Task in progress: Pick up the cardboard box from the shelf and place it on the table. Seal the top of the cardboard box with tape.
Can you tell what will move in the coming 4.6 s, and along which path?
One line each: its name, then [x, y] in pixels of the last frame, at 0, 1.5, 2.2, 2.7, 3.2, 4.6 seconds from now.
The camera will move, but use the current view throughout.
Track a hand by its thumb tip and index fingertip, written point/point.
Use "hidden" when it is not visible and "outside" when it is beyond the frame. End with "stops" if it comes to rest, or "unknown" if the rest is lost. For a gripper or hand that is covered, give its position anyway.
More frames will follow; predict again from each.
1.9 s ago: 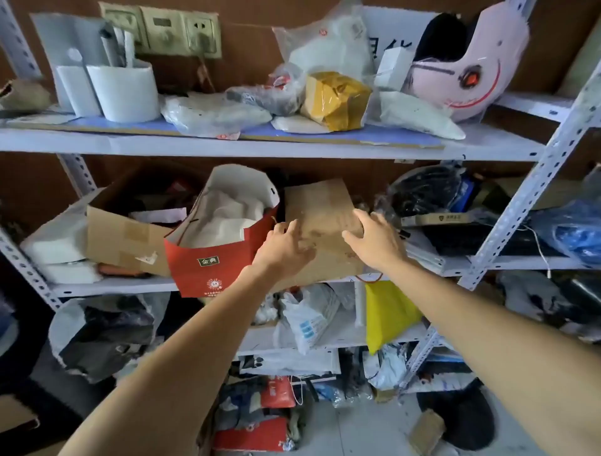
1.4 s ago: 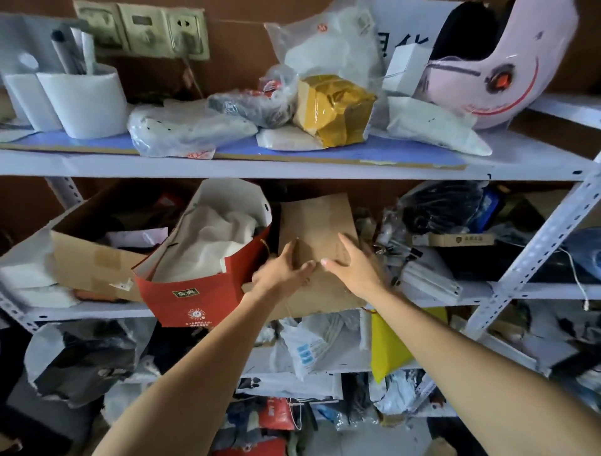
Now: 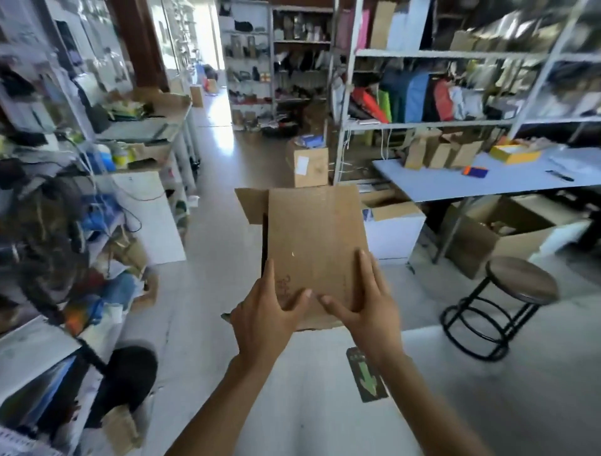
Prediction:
brown cardboard box: [314, 254] [489, 156] [462, 151] [457, 164] [463, 167] [459, 171]
left hand: [313, 291]/[274, 258] [488, 161]/[470, 149] [468, 151]/[451, 146] [467, 162]/[452, 161] [473, 165]/[464, 163] [467, 160]/[456, 156]
right hand: [322, 297]/[363, 247] [496, 159]/[518, 151] [472, 152]/[482, 145] [472, 162]/[474, 156] [479, 163]/[476, 156] [482, 162]/[477, 162]

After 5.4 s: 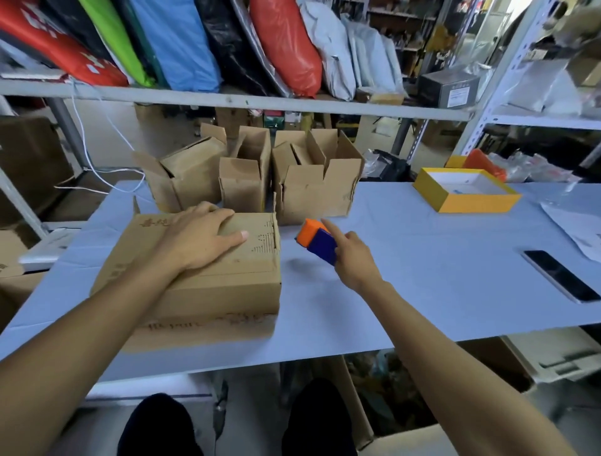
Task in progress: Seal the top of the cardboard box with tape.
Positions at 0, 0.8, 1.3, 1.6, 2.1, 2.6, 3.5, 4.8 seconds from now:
orange and blue tape dispenser: [321, 243] [314, 238] [305, 225] [321, 216] [319, 220] [317, 213] [311, 227] [325, 244]
left hand: [248, 230]/[233, 212] [277, 221]/[281, 224] [262, 208]/[260, 219] [238, 199]/[238, 207] [244, 212]/[238, 214] [236, 205]/[235, 212] [279, 209]/[258, 220] [277, 209]/[278, 214]
right hand: [342, 254]/[324, 218] [307, 255]/[313, 210] [302, 230]/[301, 192] [318, 216]/[312, 185] [316, 219]/[310, 193] [314, 212]/[305, 186] [308, 227]/[300, 201] [326, 242]/[316, 222]

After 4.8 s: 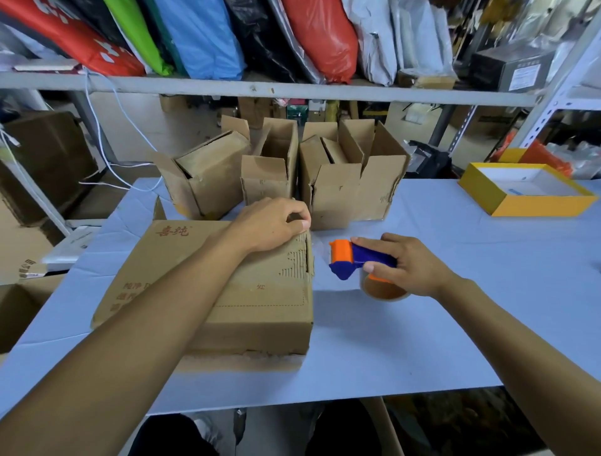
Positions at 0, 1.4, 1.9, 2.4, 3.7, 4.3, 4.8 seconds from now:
brown cardboard box: [216, 290] [218, 292] [216, 293] [215, 293] [134, 320] [135, 316] [134, 313]
orange and blue tape dispenser: [366, 263] [356, 286] [359, 252] [349, 265] [350, 314] stops
left hand: [308, 220]/[309, 225] [300, 225]/[304, 239] [302, 223]/[307, 238] [304, 223]/[310, 238] [167, 327]/[160, 281] [170, 329]/[155, 287] [173, 345]/[156, 285]
right hand: [367, 262]/[354, 236] [333, 279]/[328, 264] [365, 266]/[356, 228] [368, 287]/[347, 257] [167, 326]/[181, 308] [181, 337]/[189, 303] [177, 338]/[194, 306]

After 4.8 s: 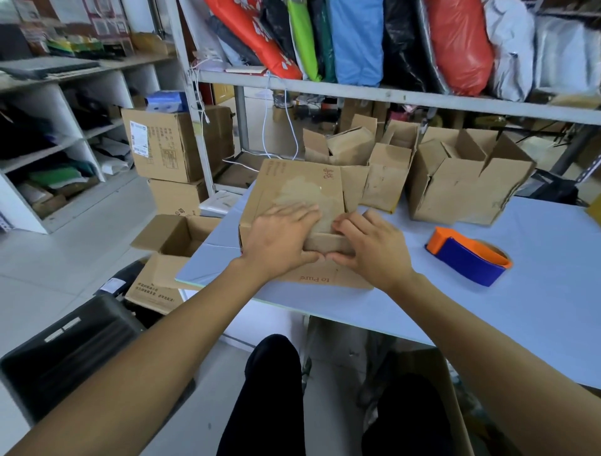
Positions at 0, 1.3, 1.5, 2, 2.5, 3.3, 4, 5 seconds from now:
brown cardboard box: [302, 224] [352, 239] [351, 238] [352, 238] [359, 240] stops
orange and blue tape dispenser: [470, 257] [460, 247] [458, 248] [475, 222] [472, 210] [491, 224] [484, 232] [481, 233]
left hand: [322, 253]/[316, 211] [438, 212]/[409, 216] [432, 207]/[411, 211] [435, 196]/[417, 208] [430, 195]/[431, 205] [382, 198]/[377, 199] [385, 210]/[374, 194] [428, 221]/[435, 215]
right hand: [328, 247]/[340, 231] [459, 237]/[461, 212] [463, 254]/[465, 241] [471, 231]/[477, 203] [463, 221]/[475, 186] [481, 232]/[479, 197] [469, 230]/[462, 202] [468, 233]/[462, 207]

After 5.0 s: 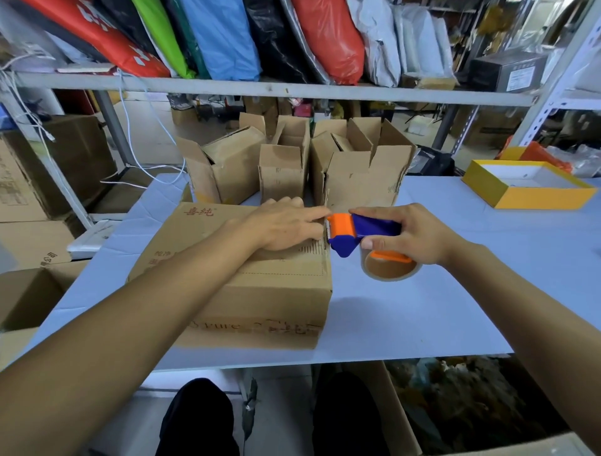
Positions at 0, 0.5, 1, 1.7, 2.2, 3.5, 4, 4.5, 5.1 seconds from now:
brown cardboard box: [242, 273] [241, 273] [241, 272] [238, 273] [242, 275] [174, 272] [179, 269] [180, 277] [232, 286]
orange and blue tape dispenser: [370, 240] [379, 252] [370, 241] [379, 277] [366, 252] [360, 278] [360, 278] [360, 278] [363, 264]
left hand: [322, 230]/[331, 218] [318, 229]/[335, 224] [316, 230]/[329, 235] [316, 230]/[329, 237] [319, 230]/[344, 215] [200, 274]/[198, 243] [196, 273]/[196, 239] [223, 299]/[212, 242] [313, 251]/[309, 245]
right hand: [361, 238]/[351, 209] [366, 253]/[354, 224] [349, 245]/[337, 225] [359, 289]/[354, 269] [372, 258]/[365, 227] [196, 261]/[228, 248] [201, 268]/[230, 250] [256, 253]/[263, 232] [371, 256]/[370, 240]

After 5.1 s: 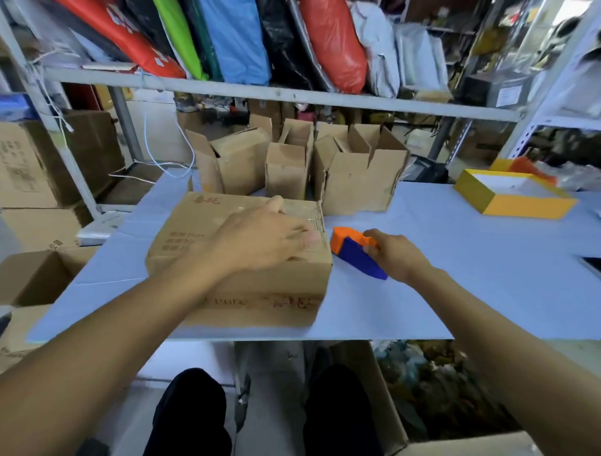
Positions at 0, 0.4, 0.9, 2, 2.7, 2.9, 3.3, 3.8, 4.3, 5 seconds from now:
orange and blue tape dispenser: [360, 253] [373, 228] [346, 213] [371, 220] [377, 231] [373, 232] [374, 232] [372, 237] [374, 235] [371, 241]
left hand: [317, 230]/[312, 229] [309, 216]/[307, 206] [309, 186]/[314, 205] [291, 202]/[287, 202] [269, 215]/[264, 219] [275, 220]/[251, 218] [325, 202]/[323, 194] [308, 207]/[323, 193] [330, 224]/[330, 222] [329, 225]/[330, 238]
right hand: [367, 247]/[367, 233] [387, 229]/[371, 207] [343, 227]/[346, 185] [370, 235]/[364, 193] [371, 234]/[364, 206] [369, 236]/[358, 209] [372, 235]/[359, 208] [369, 241]/[361, 212] [374, 234]/[360, 213] [361, 242]/[345, 221]

